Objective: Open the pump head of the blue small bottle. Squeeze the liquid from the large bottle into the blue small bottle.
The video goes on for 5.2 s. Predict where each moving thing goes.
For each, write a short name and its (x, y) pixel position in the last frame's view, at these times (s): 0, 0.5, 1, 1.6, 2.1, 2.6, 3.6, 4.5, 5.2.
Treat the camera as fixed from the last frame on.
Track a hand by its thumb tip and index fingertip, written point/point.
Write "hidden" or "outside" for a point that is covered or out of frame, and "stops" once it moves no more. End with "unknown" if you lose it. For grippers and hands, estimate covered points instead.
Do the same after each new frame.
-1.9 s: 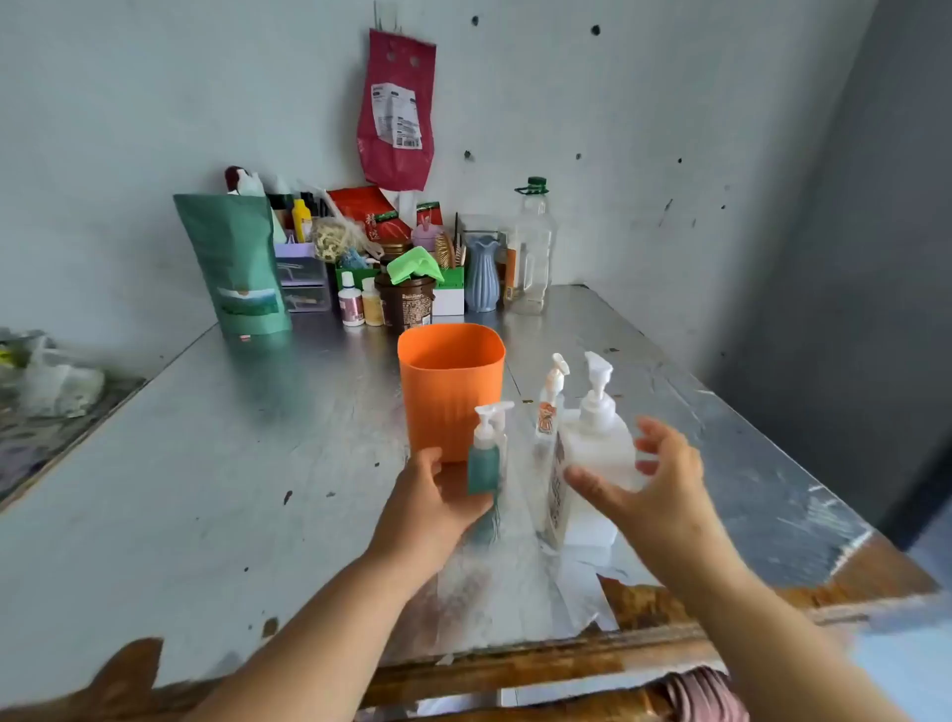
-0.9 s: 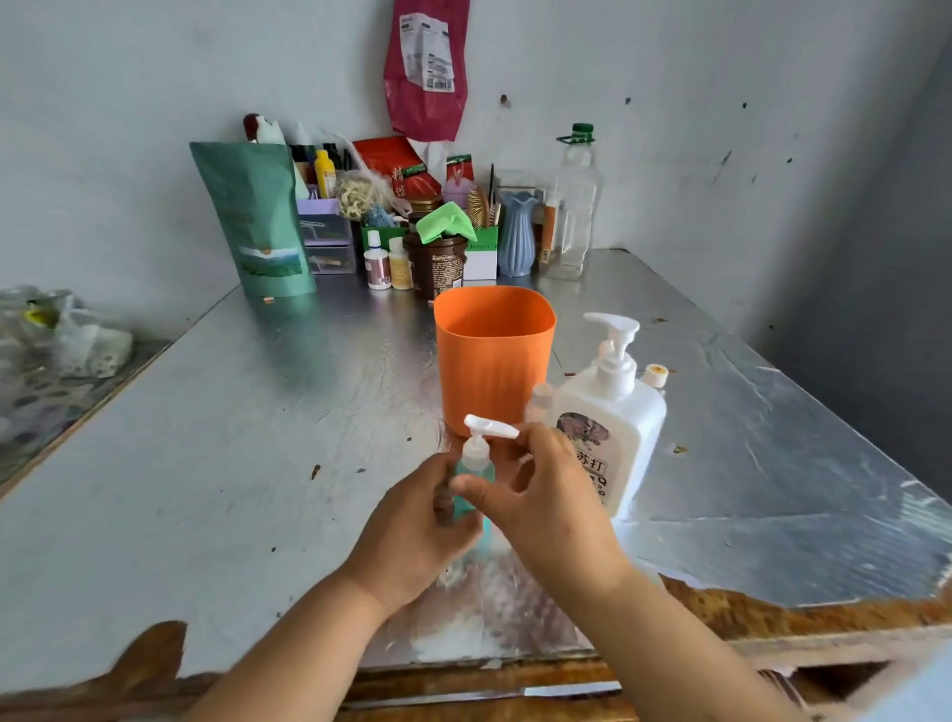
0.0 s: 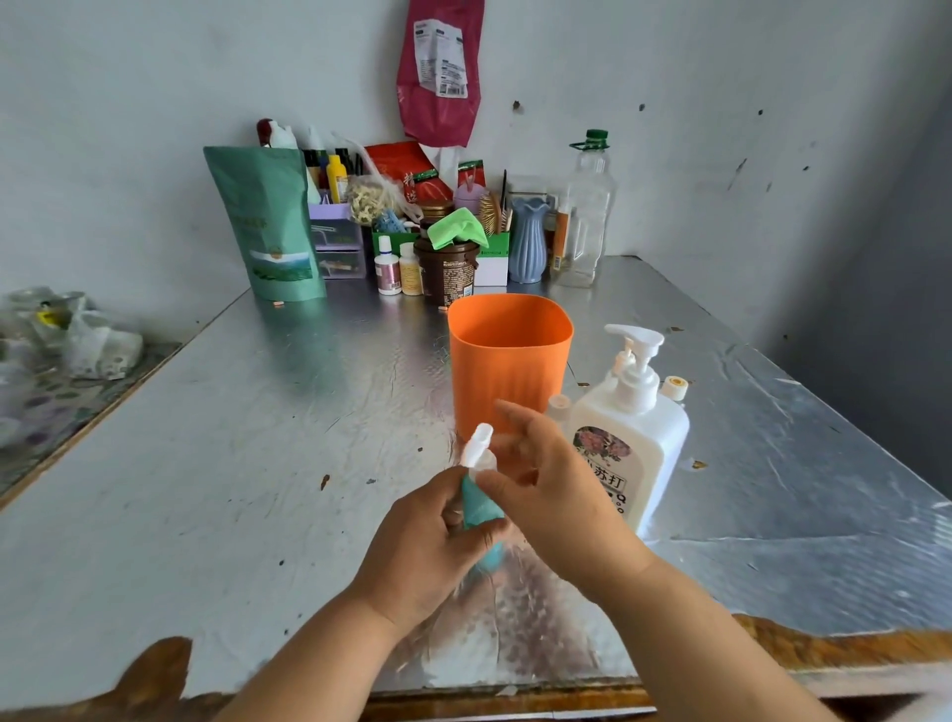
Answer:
small blue bottle: (482, 515) (484, 515) (484, 514) (481, 506) (470, 498) (473, 500) (566, 471) (532, 465) (555, 387)
small white pump head: (480, 451) (487, 441) (490, 445) (507, 395) (486, 388) (514, 399) (773, 436) hidden (698, 499)
left hand: (515, 519)/(501, 480) (519, 526)/(503, 477) (520, 526)/(501, 476) (514, 515)/(493, 476) (504, 506)/(479, 465) (510, 513)/(484, 463) (611, 506)/(566, 447) (584, 496)/(537, 441) (577, 407)/(553, 365)
right hand: (474, 470)/(494, 398) (476, 468)/(499, 399) (480, 465)/(488, 410) (488, 412)/(500, 373) (472, 398)/(481, 378) (493, 407)/(506, 397) (762, 422)/(755, 427) (614, 456)/(639, 387) (610, 326)/(598, 341)

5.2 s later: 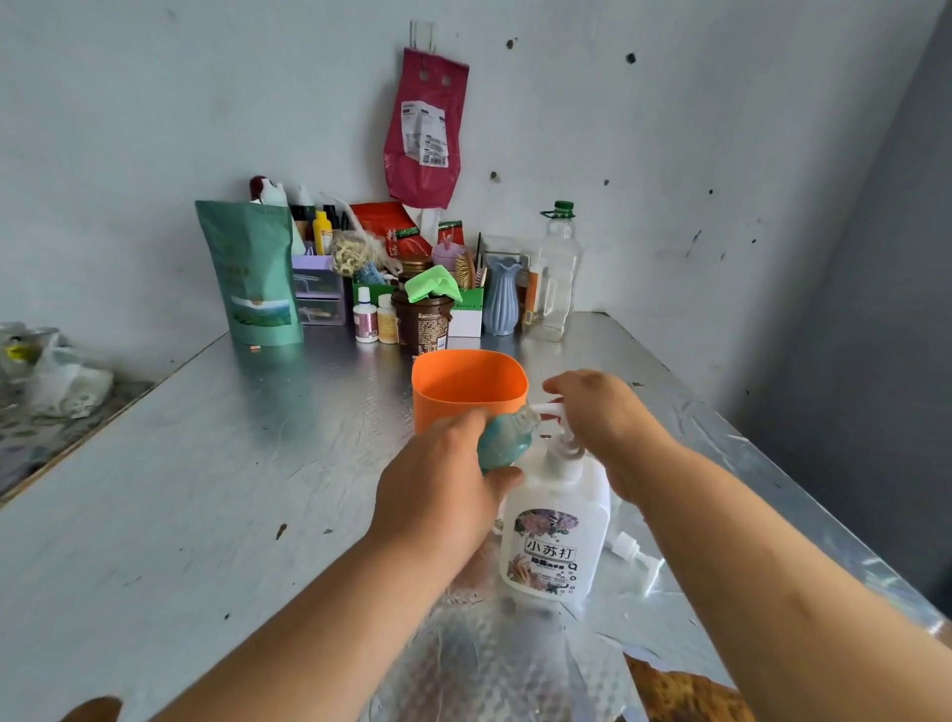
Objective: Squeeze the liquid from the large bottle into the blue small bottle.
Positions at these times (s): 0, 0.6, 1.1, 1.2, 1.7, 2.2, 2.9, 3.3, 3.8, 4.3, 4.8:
left hand: (522, 462)/(502, 422) (518, 467)/(505, 413) (522, 465)/(511, 407) (523, 466)/(511, 412) (519, 469)/(516, 414) (524, 477)/(518, 428) stops
right hand: (555, 386)/(548, 398) (548, 406)/(533, 407) (553, 386)/(539, 404) (559, 391)/(546, 401) (528, 352)/(518, 405) (562, 381)/(554, 375) (540, 361)/(531, 387) (538, 349)/(534, 389) (550, 372)/(541, 399) (541, 365)/(538, 381) (550, 376)/(545, 398)

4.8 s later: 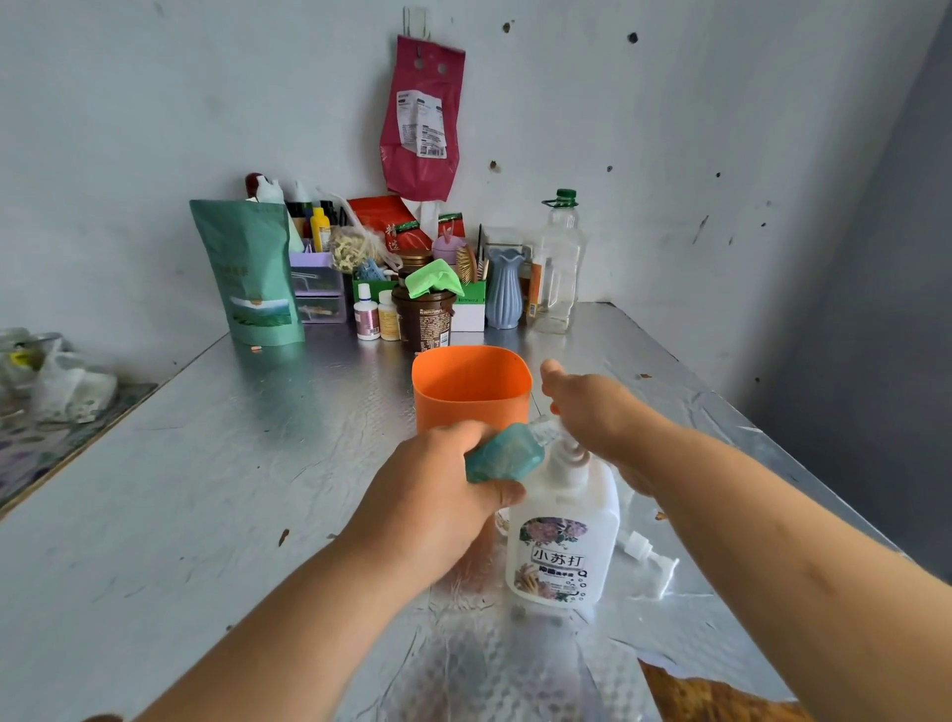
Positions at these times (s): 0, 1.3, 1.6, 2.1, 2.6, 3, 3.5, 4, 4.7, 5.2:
left hand: (529, 485)/(512, 439) (528, 482)/(509, 439) (525, 481)/(509, 440) (527, 484)/(509, 440) (525, 485)/(509, 437) (511, 505)/(504, 448) (512, 502)/(503, 455) (512, 494)/(503, 447) stops
right hand: (556, 372)/(551, 395) (559, 361)/(554, 390) (557, 369)/(548, 391) (552, 363)/(544, 391) (559, 371)/(547, 401) (566, 374)/(552, 389) (541, 368)/(535, 402) (538, 340)/(544, 379) (547, 361)/(547, 385) (543, 355)/(546, 395)

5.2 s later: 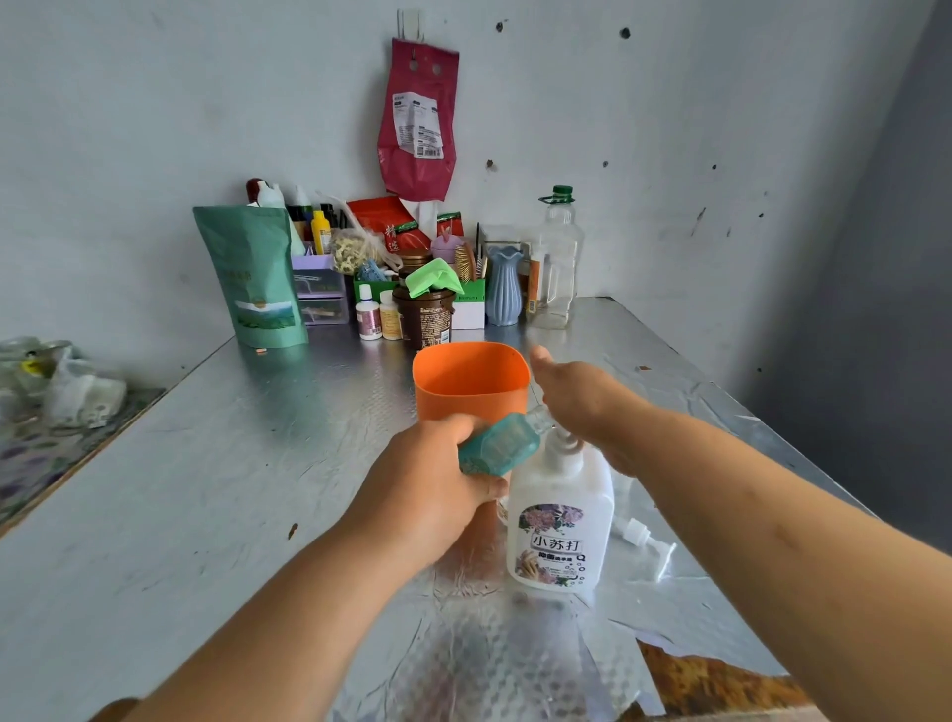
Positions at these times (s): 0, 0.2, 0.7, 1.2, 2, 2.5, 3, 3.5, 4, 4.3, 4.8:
right hand: (538, 348)/(542, 387) (552, 369)/(546, 382) (532, 341)/(537, 375) (548, 351)/(546, 375) (546, 354)/(547, 380) (536, 337)/(545, 376) (554, 365)/(553, 385) (529, 341)/(536, 376) (535, 335)/(543, 368) (530, 334)/(543, 371) (543, 362)/(544, 378)

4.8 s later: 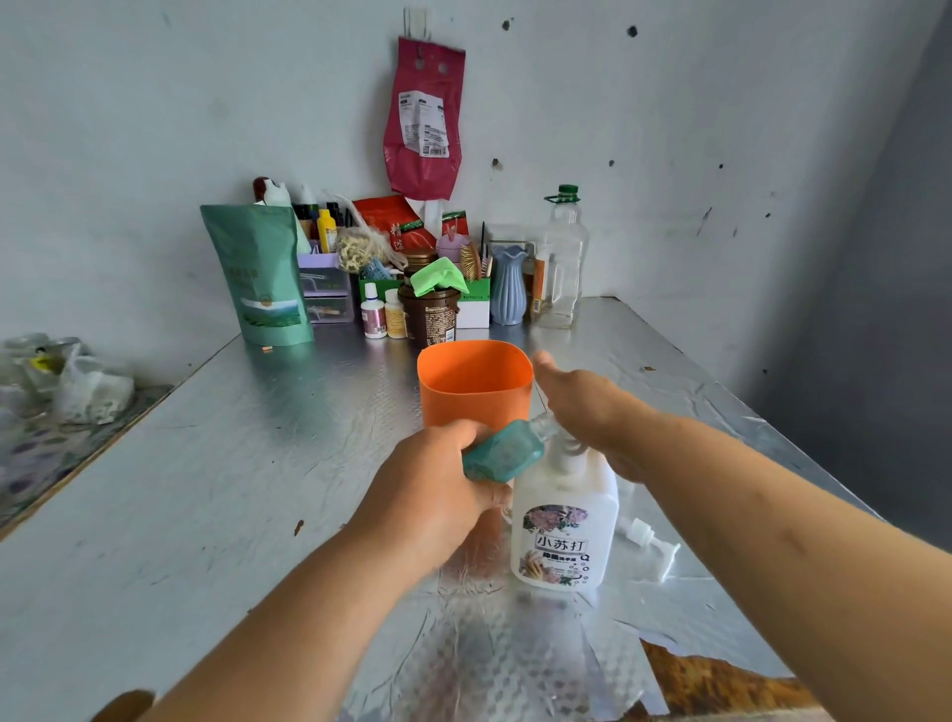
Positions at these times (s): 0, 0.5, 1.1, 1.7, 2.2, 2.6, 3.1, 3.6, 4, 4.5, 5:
left hand: (513, 491)/(508, 440) (515, 483)/(510, 433) (515, 482)/(508, 433) (496, 501)/(505, 440) (496, 494)/(504, 440) (496, 501)/(503, 444) (498, 488)/(506, 443) (501, 497)/(505, 448) (505, 483)/(507, 441) (501, 497)/(508, 451) (506, 484)/(509, 441)
right hand: (548, 361)/(549, 378) (540, 340)/(550, 372) (538, 331)/(549, 366) (544, 356)/(542, 392) (542, 340)/(546, 372) (543, 357)/(539, 394) (539, 341)/(543, 371) (556, 371)/(544, 395) (540, 343)/(542, 370) (566, 370)/(555, 383) (538, 341)/(548, 373)

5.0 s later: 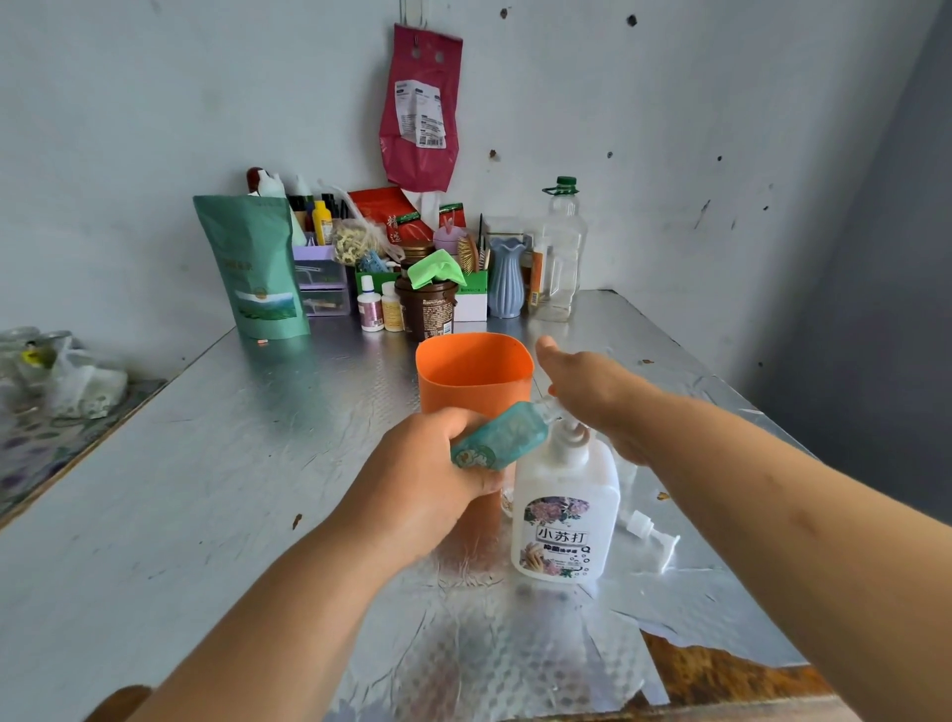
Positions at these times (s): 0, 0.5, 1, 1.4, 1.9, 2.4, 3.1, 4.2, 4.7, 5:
right hand: (538, 334)/(548, 366) (539, 334)/(549, 371) (544, 332)/(549, 368) (550, 348)/(547, 383) (547, 340)/(545, 380) (547, 335)/(551, 371) (565, 368)/(553, 394) (546, 349)/(540, 387) (560, 338)/(559, 373) (545, 303)/(554, 336)

